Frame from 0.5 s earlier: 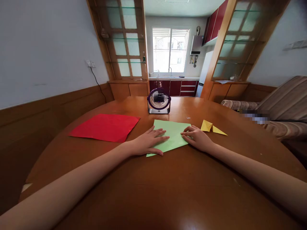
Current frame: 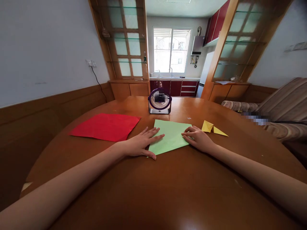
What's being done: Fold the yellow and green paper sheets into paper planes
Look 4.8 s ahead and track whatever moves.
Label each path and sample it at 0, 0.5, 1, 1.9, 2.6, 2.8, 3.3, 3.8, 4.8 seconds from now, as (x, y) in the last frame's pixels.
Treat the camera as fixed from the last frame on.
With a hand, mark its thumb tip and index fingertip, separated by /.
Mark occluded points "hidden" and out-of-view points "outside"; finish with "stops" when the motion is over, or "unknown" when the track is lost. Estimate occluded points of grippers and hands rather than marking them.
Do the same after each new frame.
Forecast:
green paper sheet: (169, 135) (170, 135) (169, 135) (169, 133) (170, 136) (170, 135) (169, 136) (171, 137) (170, 146)
left hand: (157, 160)/(165, 136) (155, 161)/(164, 135) (160, 162)/(165, 155) (180, 167)/(183, 148) (168, 148)/(160, 155) (161, 151)/(150, 158) (156, 143)/(162, 139) (159, 156)/(161, 138) (164, 154)/(166, 154)
right hand: (184, 136)/(180, 137) (184, 136)/(180, 137) (184, 136)/(180, 137) (184, 136)/(180, 137) (184, 137)/(181, 137) (184, 136)/(181, 137) (185, 132)/(182, 123) (191, 127)/(184, 136) (179, 146)/(174, 139)

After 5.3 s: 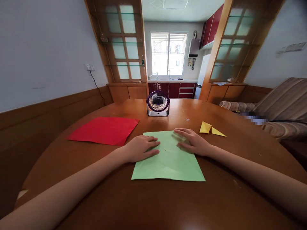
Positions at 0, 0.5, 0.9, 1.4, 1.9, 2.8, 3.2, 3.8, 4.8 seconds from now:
green paper sheet: (167, 153) (170, 149) (168, 154) (169, 156) (167, 158) (167, 160) (167, 161) (167, 161) (164, 154)
left hand: (158, 152)/(160, 144) (161, 157)/(154, 156) (158, 152)/(162, 142) (158, 148)/(160, 140) (157, 146)/(159, 134) (157, 146)/(157, 135) (157, 145)/(156, 136) (158, 147)/(162, 137) (156, 144)/(161, 137)
right hand: (179, 144)/(173, 131) (181, 137)/(179, 136) (180, 138)/(178, 130) (182, 136)/(180, 132) (181, 142)/(174, 139) (183, 143)/(173, 140) (184, 153)/(171, 147) (180, 164)/(167, 149) (176, 153)/(166, 146)

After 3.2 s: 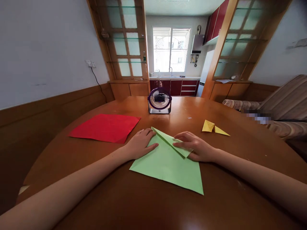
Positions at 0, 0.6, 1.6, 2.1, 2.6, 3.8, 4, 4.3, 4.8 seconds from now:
green paper sheet: (168, 160) (168, 160) (165, 153) stops
left hand: (158, 144)/(157, 134) (159, 145)/(164, 135) (157, 142)/(163, 135) (164, 143)/(165, 133) (161, 140)/(158, 129) (154, 133)/(152, 122) (153, 132)/(149, 120) (153, 134)/(147, 122) (160, 136)/(159, 125)
right hand: (186, 152)/(173, 146) (182, 164)/(169, 148) (178, 152)/(167, 145) stops

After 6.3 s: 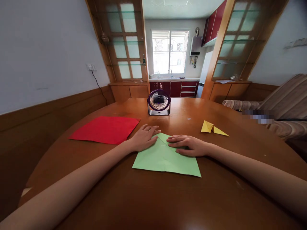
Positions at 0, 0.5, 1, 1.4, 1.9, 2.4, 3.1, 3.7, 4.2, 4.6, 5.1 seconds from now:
green paper sheet: (164, 155) (163, 154) (163, 155) (163, 154) (163, 154) (163, 154) (173, 155) (160, 142) (164, 139) (163, 134) (162, 132)
left hand: (158, 137)/(161, 132) (149, 133)/(150, 129) (163, 139)/(166, 135) (159, 134)/(162, 134) (153, 131)/(155, 131) (145, 129)/(146, 127) (156, 136)/(157, 137) (139, 128)/(140, 123) (142, 135)/(146, 134) (143, 136)/(145, 135) (157, 149)/(159, 139)
right hand: (177, 153)/(167, 146) (177, 153)/(167, 146) (177, 153)/(167, 146) (178, 153)/(167, 147) (177, 153)/(167, 146) (178, 153)/(167, 146) (181, 129)/(179, 134) (180, 135)/(176, 129) (177, 137)/(173, 135) (177, 148)/(170, 143) (176, 151)/(169, 142)

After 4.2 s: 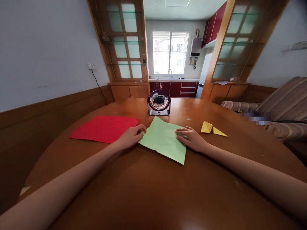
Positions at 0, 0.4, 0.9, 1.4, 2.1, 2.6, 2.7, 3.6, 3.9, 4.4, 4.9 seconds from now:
green paper sheet: (164, 139) (163, 134) (162, 132) (159, 129) (163, 130) (160, 132) (160, 132) (159, 132) (160, 132) (164, 130) (167, 130)
left hand: (142, 135)/(145, 134) (143, 135)/(145, 135) (157, 149)/(158, 139) (154, 139)/(154, 143) (156, 142)/(155, 141) (150, 144)/(153, 135) (148, 144)/(153, 137) (147, 146)/(147, 130) (145, 143)/(144, 123) (148, 128)/(146, 123) (161, 141)/(161, 131)
right hand: (177, 137)/(173, 135) (177, 148)/(170, 143) (176, 151)/(169, 142) (176, 146)/(171, 138) (180, 138)/(176, 138) (178, 138)/(174, 132) (178, 138)/(174, 132) (179, 136)/(175, 136) (180, 138)/(176, 137) (179, 138)/(176, 136) (178, 136)/(175, 132)

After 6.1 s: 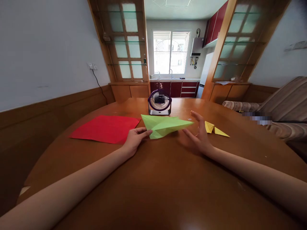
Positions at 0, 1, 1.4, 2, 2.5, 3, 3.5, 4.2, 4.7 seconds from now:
green paper sheet: (164, 126) (162, 129) (162, 130) (162, 132) (162, 133) (162, 133) (162, 134) (165, 135) (165, 135)
left hand: (154, 131)/(153, 130) (150, 135)/(139, 122) (156, 140)/(158, 128) (162, 149)/(159, 133) (163, 149)/(163, 136) (155, 133)/(147, 127) (153, 134)/(146, 127) (161, 146)/(165, 137) (154, 136)/(152, 127)
right hand: (184, 129)/(192, 113) (181, 131)/(183, 123) (180, 132)/(181, 126) (180, 134)/(182, 128) (176, 143)/(170, 143) (176, 144)/(170, 144) (177, 143)/(172, 144) (177, 146)/(171, 147) (177, 146)/(171, 146)

